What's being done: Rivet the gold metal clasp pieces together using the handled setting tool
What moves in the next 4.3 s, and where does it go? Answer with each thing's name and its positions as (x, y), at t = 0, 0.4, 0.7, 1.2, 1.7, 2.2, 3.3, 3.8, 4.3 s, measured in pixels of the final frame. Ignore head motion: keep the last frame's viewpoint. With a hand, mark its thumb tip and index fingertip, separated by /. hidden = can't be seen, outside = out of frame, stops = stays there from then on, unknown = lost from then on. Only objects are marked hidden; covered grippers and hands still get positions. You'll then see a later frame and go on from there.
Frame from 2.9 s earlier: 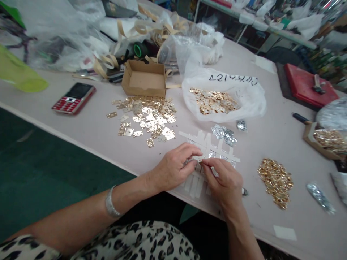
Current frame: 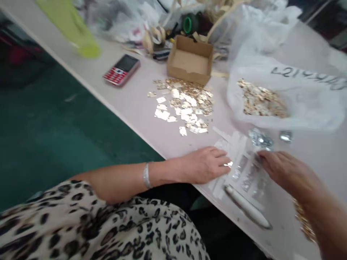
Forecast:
white-handled setting tool: (248, 207) (248, 207) (248, 207) (248, 207) (297, 213) (260, 181) (265, 181) (277, 182) (293, 204)
gold clasp plate: (229, 165) (230, 166) (230, 166) (231, 165) (232, 167) (233, 165) (231, 166) (231, 165) (242, 169)
small silver backing piece: (258, 154) (248, 161) (234, 162) (232, 164) stops
left hand: (224, 173)/(229, 172) (225, 174)/(230, 172) (226, 175)/(228, 171) (226, 175)/(229, 172) (224, 173)/(228, 172) (226, 174)/(229, 172) (225, 173)/(225, 173) (223, 173)/(221, 173) (234, 166)/(235, 170)
right hand: (262, 162)/(258, 160) (255, 164)/(253, 160) (238, 167)/(236, 163) (242, 166)/(239, 161) (295, 212)/(302, 203) (300, 183)/(292, 199) (305, 178)/(292, 199) (295, 178)/(298, 204) (322, 199)/(315, 225)

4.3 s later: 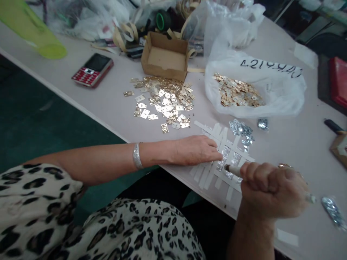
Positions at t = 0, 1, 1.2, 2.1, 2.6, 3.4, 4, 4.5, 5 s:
white-handled setting tool: (263, 181) (248, 167) (248, 167) (245, 162) (239, 162) (247, 180) stops
gold clasp plate: (221, 157) (215, 156) (216, 157) (213, 158) (212, 156) (221, 157) hidden hidden hidden
left hand: (214, 155)/(216, 159) (211, 170)/(211, 168) (211, 168)/(215, 163) (210, 168)/(213, 166) (209, 166)/(205, 165) (221, 155)/(218, 156) (208, 108)/(208, 110) (165, 127)/(172, 126) (163, 130)/(162, 129)
right hand: (281, 170)/(278, 195) (276, 166)/(274, 182) (277, 165)/(274, 180) (253, 154)/(255, 173) (257, 148)/(258, 170) (267, 182)/(266, 176) unknown

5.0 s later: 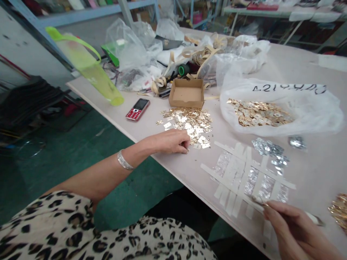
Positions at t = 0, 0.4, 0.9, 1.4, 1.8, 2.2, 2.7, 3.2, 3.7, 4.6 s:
white-handled setting tool: (287, 211) (287, 211) (287, 211) (287, 211) (287, 211) (287, 211) (287, 211) (287, 211) (287, 206) (287, 197)
gold clasp plate: (187, 149) (185, 152) (224, 173) (230, 177) (236, 175) (232, 176) (231, 175) (231, 174) (227, 174) (232, 173)
small gold clasp knob: (265, 205) (230, 190) (225, 175) (230, 178) hidden hidden hidden hidden hidden hidden
small silver backing piece: hidden hidden hidden hidden hidden (284, 173) (277, 168) (248, 168) (231, 172) (233, 173)
left hand: (186, 151)/(185, 151) (184, 152)/(184, 154) (223, 176)/(226, 172) (222, 180)/(230, 180) (227, 179)/(238, 177) (225, 182)/(234, 181) (225, 181)/(233, 181) (226, 182)/(232, 181) (226, 182)/(229, 182) (226, 181)/(231, 179)
right hand: (271, 212)/(272, 206) (234, 195)/(234, 192) (227, 181)/(227, 176) (234, 182)/(234, 175) (237, 181)/(233, 180) (289, 180)/(288, 176) (282, 173)/(278, 167) (249, 175)/(251, 167) (234, 173)/(230, 169) (336, 192)/(324, 212)

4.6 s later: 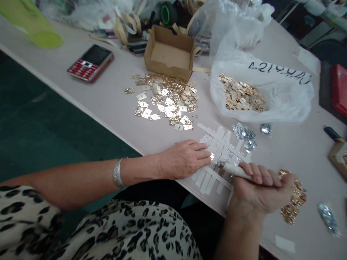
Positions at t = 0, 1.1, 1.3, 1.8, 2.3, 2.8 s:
white-handled setting tool: (249, 175) (244, 171) (244, 171) (250, 169) (269, 190) (258, 189)
gold clasp plate: (212, 157) (210, 156) (210, 155) (210, 156) (222, 160) (212, 163)
left hand: (205, 164)/(210, 162) (204, 164)/(206, 163) (205, 165)/(206, 164) (204, 163)/(204, 163) (213, 157)/(217, 161) (212, 178)/(204, 174)
right hand: (292, 174)/(277, 188) (280, 170)/(266, 186) (269, 162)/(259, 182) (249, 147)/(251, 165) (289, 181)/(287, 203) (294, 195)/(289, 214)

